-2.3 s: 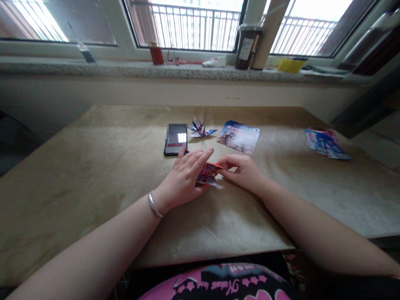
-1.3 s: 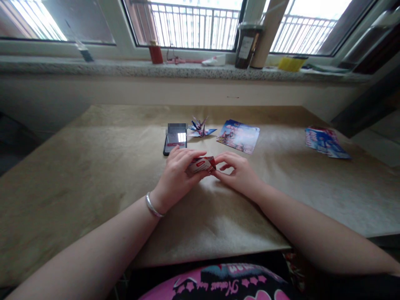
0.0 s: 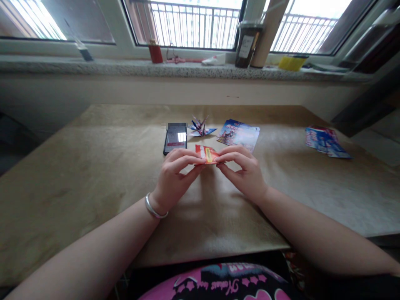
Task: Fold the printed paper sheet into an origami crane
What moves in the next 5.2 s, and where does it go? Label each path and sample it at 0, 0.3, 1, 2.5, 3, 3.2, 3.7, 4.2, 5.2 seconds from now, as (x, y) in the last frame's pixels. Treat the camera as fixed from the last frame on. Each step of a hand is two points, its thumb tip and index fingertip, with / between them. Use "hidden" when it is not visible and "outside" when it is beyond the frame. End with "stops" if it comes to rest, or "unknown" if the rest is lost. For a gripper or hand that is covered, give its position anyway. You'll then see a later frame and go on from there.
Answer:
folded red and blue printed paper: (207, 156) (209, 157) (212, 162) (209, 164) (210, 165) (210, 166) (210, 165) (210, 163) (208, 156)
left hand: (203, 166)/(204, 164) (204, 167)/(206, 164) (201, 165)/(206, 164) (209, 173)/(207, 175) (208, 174)/(205, 180) (209, 175)/(206, 180) (207, 173)/(204, 179) (207, 172)/(204, 179) (192, 152)/(197, 152)
right hand: (219, 164)/(217, 163) (220, 164)/(218, 165) (222, 164)/(221, 166) (214, 174)/(211, 174) (213, 175)/(210, 177) (215, 173)/(211, 176) (216, 171)/(214, 173) (218, 169)/(216, 171) (221, 165)/(222, 169)

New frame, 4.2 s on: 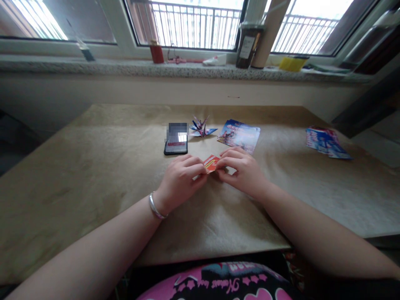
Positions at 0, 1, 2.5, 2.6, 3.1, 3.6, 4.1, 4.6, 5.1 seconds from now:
left hand: (208, 172)/(205, 179) (193, 152)/(198, 152) (200, 166)/(203, 162) (200, 167)/(204, 160) (187, 157)/(192, 146) (192, 163)/(191, 165) (205, 179)/(209, 180) (203, 184)/(214, 178) (202, 185)/(213, 174)

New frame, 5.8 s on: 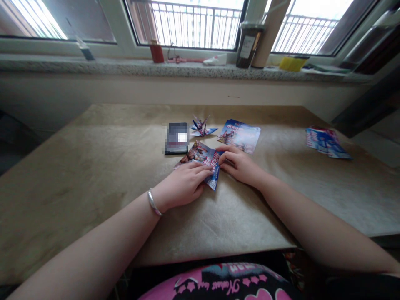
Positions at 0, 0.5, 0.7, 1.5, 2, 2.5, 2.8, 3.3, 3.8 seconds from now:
folded red and blue printed paper: (206, 160) (206, 160) (207, 160) (209, 160) (209, 160) (208, 165) (208, 168) (209, 172) (210, 167)
left hand: (203, 184)/(214, 174) (205, 185)/(216, 178) (205, 186)/(218, 178) (205, 186)/(217, 177) (205, 186)/(218, 177) (205, 184)/(210, 170) (206, 181)/(209, 155) (208, 183)/(210, 150) (207, 176)/(212, 152)
right hand: (221, 164)/(220, 166) (221, 161)/(219, 159) (221, 159)/(220, 157) (221, 160)/(223, 149) (219, 159)/(223, 153) (220, 165)/(224, 165) (220, 168)/(222, 169) (219, 171)/(220, 172) (221, 170)/(216, 168)

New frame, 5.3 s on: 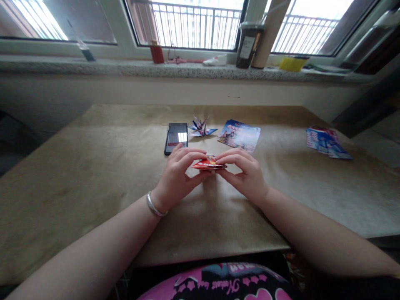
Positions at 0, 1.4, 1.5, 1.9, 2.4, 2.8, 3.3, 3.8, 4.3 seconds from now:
left hand: (210, 172)/(208, 160) (208, 169)/(208, 167) (207, 169)/(208, 167) (207, 169)/(208, 169) (211, 171)/(210, 172) (210, 172)/(209, 172) stops
right hand: (218, 170)/(216, 167) (219, 168)/(219, 168) (220, 168)/(219, 168) (219, 168)/(219, 171) (216, 172)/(215, 174) (214, 172)/(213, 174) (214, 173)/(212, 175) (215, 171)/(214, 172) (217, 170)/(216, 172)

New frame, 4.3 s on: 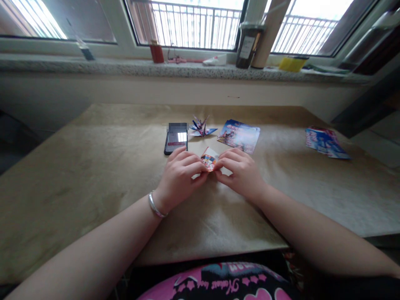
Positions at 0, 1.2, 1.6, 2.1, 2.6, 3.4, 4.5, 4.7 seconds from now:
folded red and blue printed paper: (209, 159) (209, 158) (209, 156) (204, 154) (203, 146) (206, 147) (208, 150) (207, 151)
left hand: (208, 171)/(207, 174) (206, 169)/(204, 172) (202, 167)/(203, 167) (197, 161)/(200, 161) (197, 157)/(195, 154) (194, 158)/(191, 156) (202, 161)/(196, 161) (202, 161)/(196, 161)
right hand: (216, 169)/(215, 171) (217, 168)/(217, 170) (219, 167)/(218, 167) (221, 165)/(220, 163) (220, 164)/(219, 162) (223, 152)/(225, 150) (217, 158)/(221, 159) (218, 157)/(223, 161)

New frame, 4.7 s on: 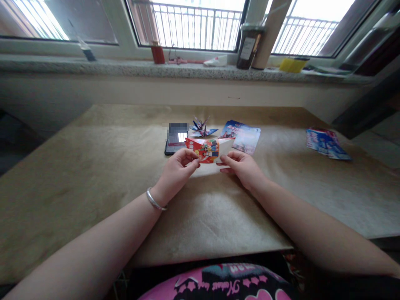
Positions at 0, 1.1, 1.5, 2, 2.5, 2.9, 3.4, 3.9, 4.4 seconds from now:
left hand: (203, 161)/(197, 161) (204, 158)/(203, 154) (204, 161)/(205, 160) (208, 170)/(208, 161) (209, 171)/(211, 160) (208, 172)/(211, 160) (207, 174)/(210, 161) (206, 174)/(208, 174) (208, 166)/(210, 164)
right hand: (218, 157)/(224, 161) (218, 159)/(222, 156) (214, 163)/(218, 162) (208, 168)/(214, 165) (208, 173)/(211, 165) (209, 174)/(211, 164) (211, 174)/(211, 164) (210, 175)/(210, 166) (209, 170)/(212, 168)

